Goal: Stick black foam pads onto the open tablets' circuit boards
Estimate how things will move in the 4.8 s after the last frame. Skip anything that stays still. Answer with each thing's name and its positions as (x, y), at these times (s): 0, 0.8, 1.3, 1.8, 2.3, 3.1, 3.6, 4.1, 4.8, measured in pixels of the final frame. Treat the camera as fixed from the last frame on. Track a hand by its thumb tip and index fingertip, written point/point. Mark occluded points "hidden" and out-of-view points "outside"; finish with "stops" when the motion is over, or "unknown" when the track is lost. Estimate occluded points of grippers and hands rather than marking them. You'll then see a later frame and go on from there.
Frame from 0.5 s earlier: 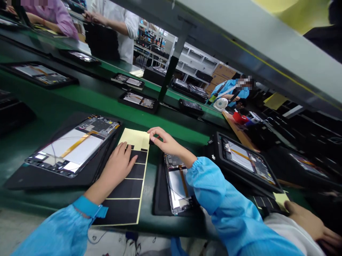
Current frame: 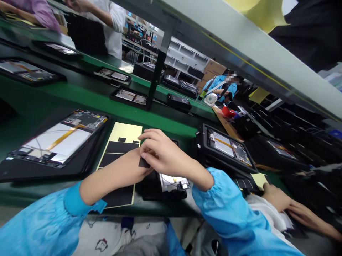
square black foam pad: (144, 162) (167, 183) (178, 169) (181, 165) (183, 156) (182, 154) (184, 171) (188, 165) (187, 168)
narrow black foam strip: hidden (203, 183) (191, 189) (193, 189) (191, 190) (189, 175) (192, 178) stops
left hand: (152, 163)/(154, 166) (181, 191)/(186, 190) (190, 180)/(188, 184) (195, 177)/(183, 182) (193, 168)/(184, 175) (191, 167)/(183, 172) (190, 170)/(184, 177) (189, 177)/(185, 184) (190, 177)/(185, 181)
right hand: (142, 153)/(141, 158) (195, 195)/(206, 186) (185, 203)/(193, 187) (184, 206)/(195, 190) (184, 206)/(192, 190) (186, 193)/(189, 174) (187, 200)/(193, 179) (187, 207)/(192, 182) (196, 201)/(196, 183)

